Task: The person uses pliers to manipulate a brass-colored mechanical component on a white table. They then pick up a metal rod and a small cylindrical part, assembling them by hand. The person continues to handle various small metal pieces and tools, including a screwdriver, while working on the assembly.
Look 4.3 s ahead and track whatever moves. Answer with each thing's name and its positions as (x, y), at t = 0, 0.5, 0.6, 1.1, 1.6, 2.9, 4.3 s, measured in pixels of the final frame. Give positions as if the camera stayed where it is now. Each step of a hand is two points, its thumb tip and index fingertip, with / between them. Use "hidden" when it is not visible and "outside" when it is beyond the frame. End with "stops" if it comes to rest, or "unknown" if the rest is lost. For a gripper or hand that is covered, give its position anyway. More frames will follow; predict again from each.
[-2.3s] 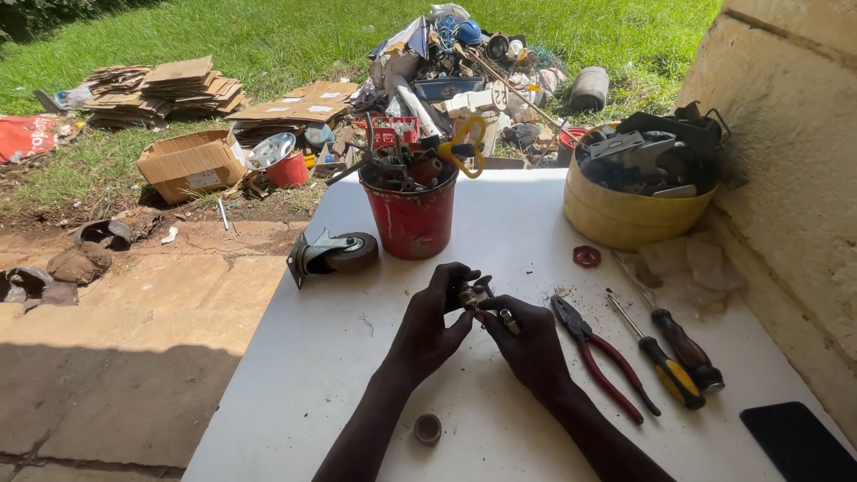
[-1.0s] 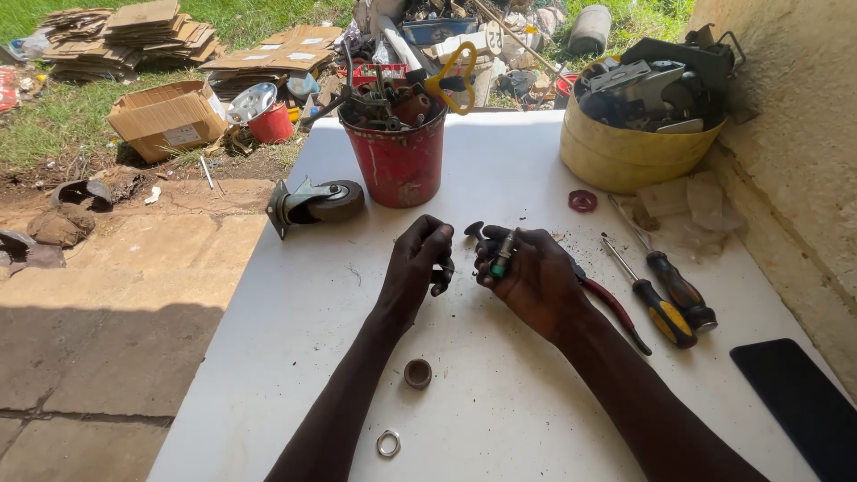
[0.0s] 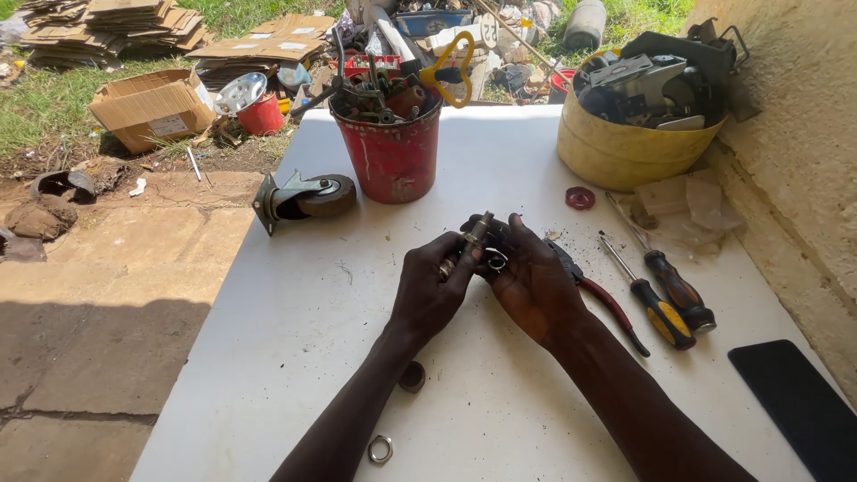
threaded metal rod with green end: (475, 234) (450, 219) (447, 217) (478, 240) (448, 222) (480, 266) (498, 289)
brass valve fitting: (449, 265) (422, 260) (426, 262) (442, 270) hidden (435, 279) (457, 298)
thin silver hex nut: (497, 262) (495, 251) (496, 249) (503, 241) (581, 227) (514, 264) (501, 289)
left hand: (477, 255)/(478, 261) (448, 236)/(462, 251) (444, 233)/(457, 249) (469, 255)/(473, 263) (439, 235)/(452, 249) (467, 280)/(477, 271) (490, 296)/(503, 281)
right hand: (504, 221)/(480, 213) (496, 266)/(482, 223) (496, 255)/(484, 224) (510, 236)/(490, 231) (585, 228)/(569, 215) (515, 279)/(510, 257) (517, 266)/(516, 314)

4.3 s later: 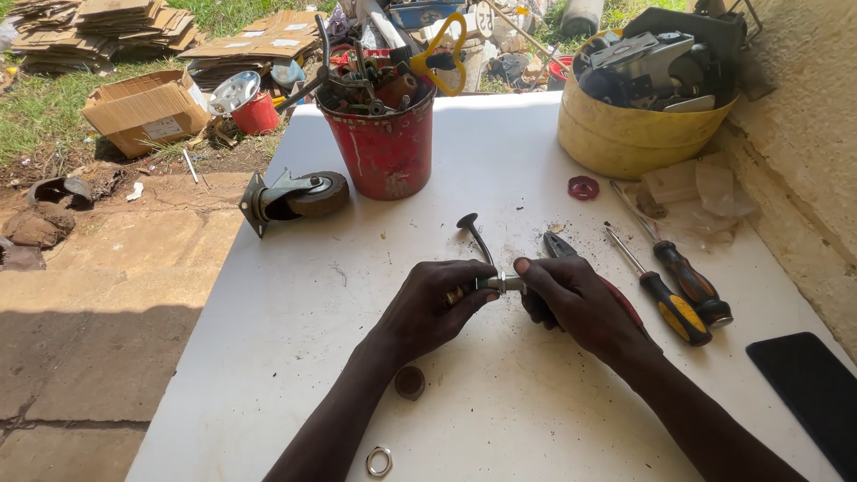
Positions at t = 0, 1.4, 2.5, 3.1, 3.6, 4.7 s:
threaded metal rod with green end: (501, 284) (495, 268) (496, 273) (498, 272) (495, 271) (504, 279)
thin silver hex nut: (503, 284) (507, 266) (507, 273) (508, 271) (503, 269) (506, 277)
left hand: (492, 291)/(505, 275) (478, 280)/(494, 259) (480, 282)/(497, 261) stops
right hand: (520, 259)/(521, 309) (560, 234)/(510, 284) (563, 230)/(517, 287) (550, 238)/(520, 318) (559, 232)/(510, 278) (557, 232)/(522, 298)

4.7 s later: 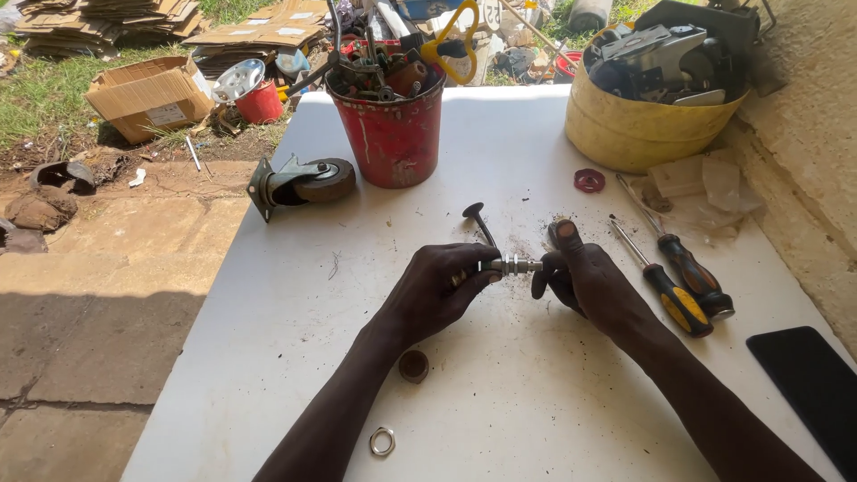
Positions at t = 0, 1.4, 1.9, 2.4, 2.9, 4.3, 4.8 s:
left hand: (492, 273)/(510, 252) (498, 276)/(514, 249) (493, 272)/(510, 248) (495, 270)/(505, 253) (500, 277)/(504, 277) (501, 278)/(509, 257) (501, 281)/(508, 261)
right hand: (567, 221)/(529, 287) (588, 218)/(527, 262) (583, 221)/(524, 264) (519, 284)/(505, 237) (507, 287)/(504, 267) (511, 287)/(502, 249) (517, 282)/(500, 256)

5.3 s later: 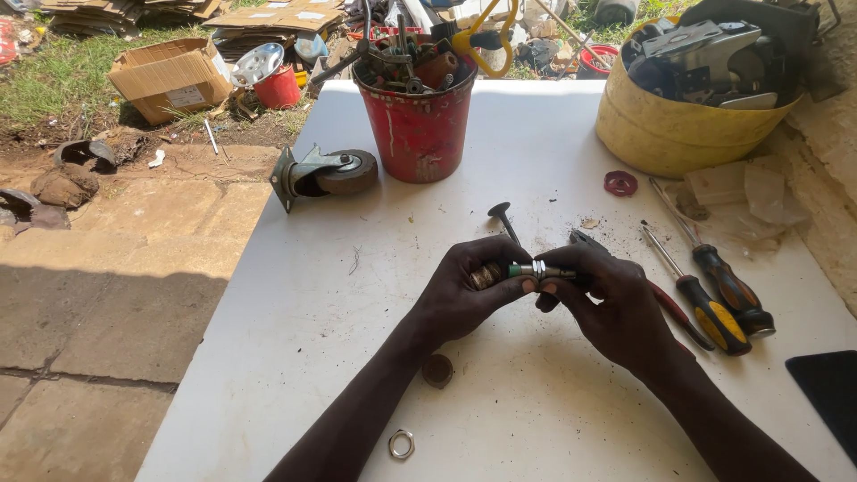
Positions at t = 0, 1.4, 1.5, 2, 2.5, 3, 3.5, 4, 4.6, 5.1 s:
threaded metal rod with green end: (540, 270) (417, 212) (414, 211) (462, 257) (526, 325) (522, 324) (525, 317) (514, 322) (513, 312) (507, 318)
brass valve fitting: (483, 276) (406, 245) (402, 244) (435, 277) (485, 328) (463, 259) (438, 3) hidden hidden hidden
thin silver hex nut: (540, 269) (414, 211) (411, 210) (462, 253) hidden hidden hidden hidden hidden hidden
thin silver hex nut: (400, 443) hidden hidden (549, 299) hidden hidden hidden hidden hidden hidden
small yellow plastic piece: hidden (376, 375) (376, 375) (376, 375) (376, 375) (376, 375) (376, 375) (376, 375) (376, 375) (358, 374)
left hand: (537, 285)/(539, 269) (393, 188)/(408, 214) (393, 190)/(409, 216) (461, 224)/(461, 260) (516, 267)/(521, 309) (466, 269)/(488, 255) (434, 27)/outside (458, 20)/(445, 35) (382, 349)/(389, 326) (370, 371)/(382, 374)
right hand: (547, 284)/(534, 263) (397, 471)/outside (393, 478)/(376, 474) (551, 299)/(533, 308) (512, 319)/(524, 321) (515, 307)/(532, 327) (512, 304)/(537, 322) (505, 311)/(535, 323) (499, 318)/(526, 315) (496, 325)/(516, 319)

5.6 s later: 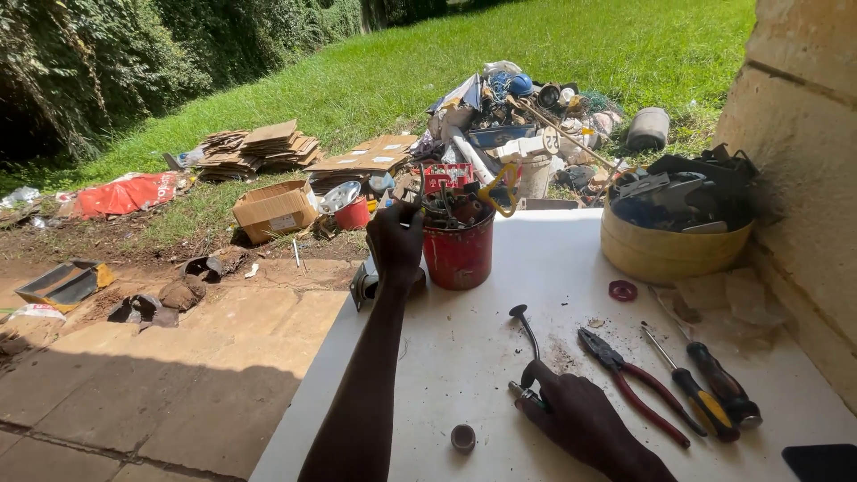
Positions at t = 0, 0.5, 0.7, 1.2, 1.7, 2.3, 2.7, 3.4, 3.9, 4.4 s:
threaded metal rod with green end: (525, 395) (524, 393) (522, 396) (522, 399) (555, 341) (537, 349) (514, 335) (532, 341) stops
thin silver hex nut: hidden hidden hidden hidden hidden (531, 335) (581, 339) (578, 331) (564, 342) (548, 344)
round brown metal cap: (462, 438) (462, 438) (462, 438) (440, 347) stops
left hand: (421, 215)/(425, 216) (447, 306)/(448, 283) (474, 474)/(478, 433) (445, 357)/(448, 342) (547, 340)/(557, 349) (526, 332)/(535, 340) (513, 322)/(530, 330) (534, 338)/(542, 345) (545, 346)/(553, 346) (541, 345)/(550, 343)
right hand: (513, 394)/(533, 391) (515, 394)/(532, 389) (515, 399)/(530, 392) (517, 408)/(535, 397) (545, 346)/(551, 356) (545, 363)/(541, 341) (586, 343)/(574, 333) (581, 333)/(575, 331) (567, 345)/(553, 338) (553, 350)/(543, 334)

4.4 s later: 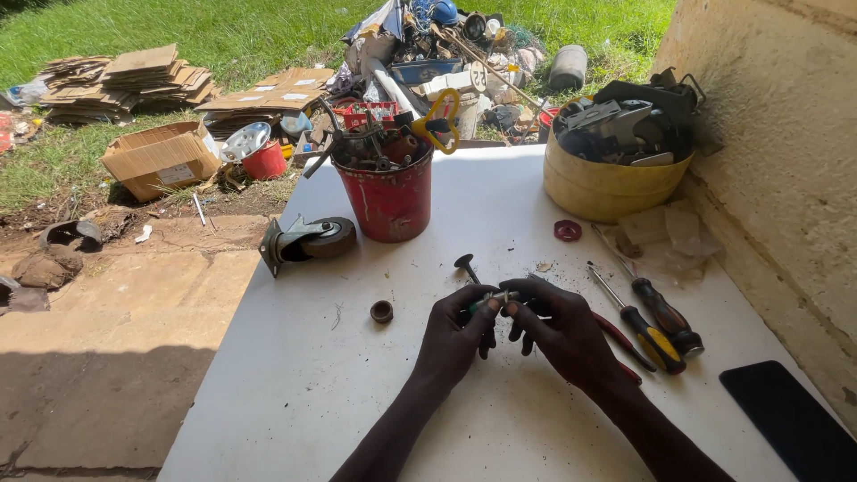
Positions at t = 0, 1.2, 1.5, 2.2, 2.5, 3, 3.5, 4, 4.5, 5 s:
threaded metal rod with green end: (493, 301) (503, 299) (506, 304) (515, 303) (509, 305) stops
thin silver hex nut: (505, 299) (515, 297) (516, 301) (524, 301) (512, 305) (507, 296) stops
right hand: (510, 305)/(498, 289) (520, 305)/(509, 287) (519, 304)/(509, 306) (549, 277)/(521, 303) (519, 303)/(516, 303) (521, 304)/(515, 284) (520, 300)/(512, 299) (510, 306)/(510, 297) (517, 297)/(510, 299) (524, 297)/(510, 296)

